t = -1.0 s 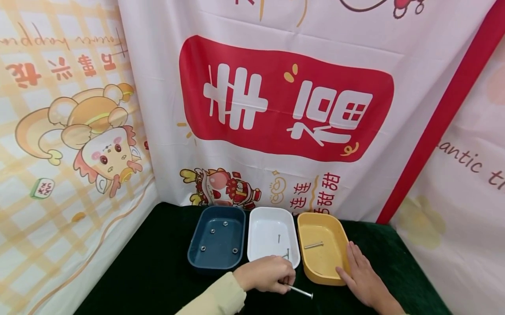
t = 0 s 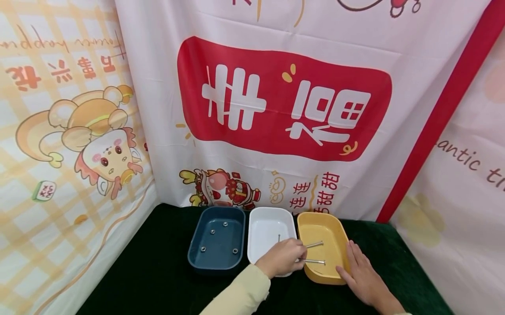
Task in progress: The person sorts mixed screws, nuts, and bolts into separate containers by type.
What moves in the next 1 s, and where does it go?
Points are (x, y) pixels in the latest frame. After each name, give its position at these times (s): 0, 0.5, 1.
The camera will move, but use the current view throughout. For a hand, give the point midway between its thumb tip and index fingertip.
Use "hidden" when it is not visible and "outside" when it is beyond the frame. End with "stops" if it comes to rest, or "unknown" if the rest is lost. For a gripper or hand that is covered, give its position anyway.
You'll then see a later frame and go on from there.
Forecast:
left hand: (298, 262) (304, 258) (307, 247)

